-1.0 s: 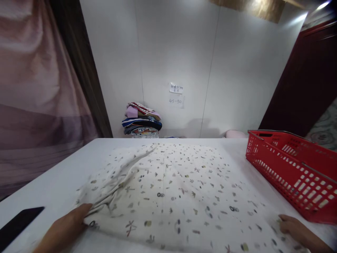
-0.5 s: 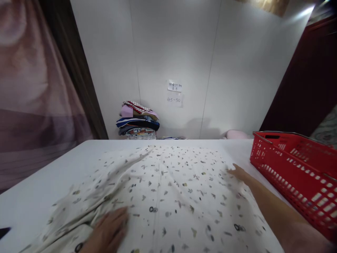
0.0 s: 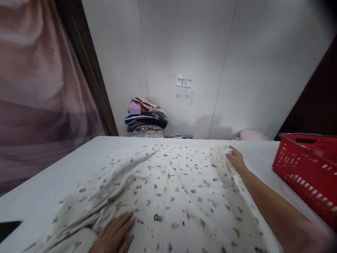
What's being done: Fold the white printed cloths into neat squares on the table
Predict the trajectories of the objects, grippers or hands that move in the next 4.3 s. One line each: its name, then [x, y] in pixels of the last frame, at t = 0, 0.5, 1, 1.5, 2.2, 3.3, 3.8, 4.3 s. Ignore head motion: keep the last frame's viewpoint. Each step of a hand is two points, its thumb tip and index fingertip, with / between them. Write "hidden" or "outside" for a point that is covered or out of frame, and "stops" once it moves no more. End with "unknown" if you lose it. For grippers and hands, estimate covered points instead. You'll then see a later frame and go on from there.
white printed cloth: [168, 193] [164, 221] [158, 236] [156, 243] [158, 242] [157, 247] [157, 249] [156, 252]
left hand: [128, 240]/[135, 220] [150, 225]/[160, 225] outside outside outside outside outside outside
right hand: [227, 154]/[230, 146] outside/[216, 244] outside outside outside outside outside outside

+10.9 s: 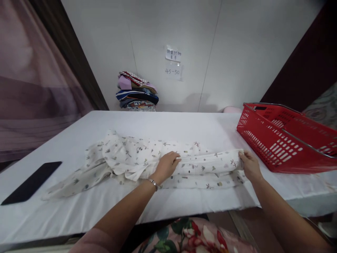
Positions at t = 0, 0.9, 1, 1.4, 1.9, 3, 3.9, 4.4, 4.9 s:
white printed cloth: [157, 160] [154, 159] [154, 159] [152, 159] [151, 160] [152, 161] [163, 162] [165, 165] [169, 163]
left hand: [179, 159]/[180, 159] [180, 160]/[177, 163] [180, 161]/[177, 164] [181, 160]/[177, 163] [181, 170]/[182, 170] [176, 172]/[176, 175] [187, 175]/[187, 174] [160, 170]/[165, 163] [121, 154]/[127, 149]
right hand: [239, 152]/[238, 151] [239, 155]/[239, 154] [239, 155]/[239, 154] [241, 154]/[241, 152] [245, 149]/[245, 148] [238, 146]/[238, 140] [188, 176]/[188, 178] [201, 166]/[198, 166] [220, 143]/[217, 141]

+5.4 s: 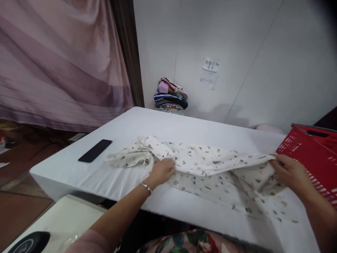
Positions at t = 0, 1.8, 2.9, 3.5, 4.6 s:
white printed cloth: [200, 167] [195, 170] [194, 169] [189, 169] [185, 168]
left hand: [172, 168]/[176, 164] [172, 140]/[171, 141] [162, 152]/[158, 152] [152, 178]/[144, 179] [181, 187]/[182, 185]
right hand: [270, 160]/[265, 159] [259, 176]/[257, 177] [264, 177]/[260, 177] [260, 180]/[255, 178] [259, 180]/[253, 177]

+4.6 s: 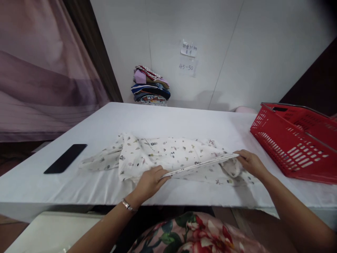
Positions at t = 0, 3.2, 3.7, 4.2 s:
white printed cloth: [171, 158] [193, 118] [188, 137] [187, 140]
left hand: [168, 177]/[169, 175] [137, 124]/[140, 124] [131, 159]/[136, 157] [137, 167]/[141, 162]
right hand: [237, 156]/[232, 155] [269, 137]/[268, 137] unknown

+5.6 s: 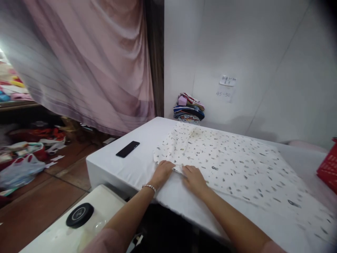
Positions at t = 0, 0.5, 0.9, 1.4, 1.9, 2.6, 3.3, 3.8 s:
white printed cloth: [229, 163] [226, 158] [224, 155] [224, 154] [223, 155] [211, 152] [208, 152] [204, 152]
left hand: [172, 170]/[176, 168] [161, 157]/[165, 153] [152, 151]/[149, 149] [167, 146]/[163, 149] [153, 145]/[153, 144] [158, 149]/[157, 147] [157, 153]/[156, 151] [147, 150]/[148, 151]
right hand: [186, 177]/[182, 168] [180, 169]/[176, 167] [179, 172]/[175, 171] [179, 174]/[174, 172] [178, 175]/[173, 175] [161, 157]/[161, 152] [157, 156]/[161, 156] [159, 149]/[161, 146]

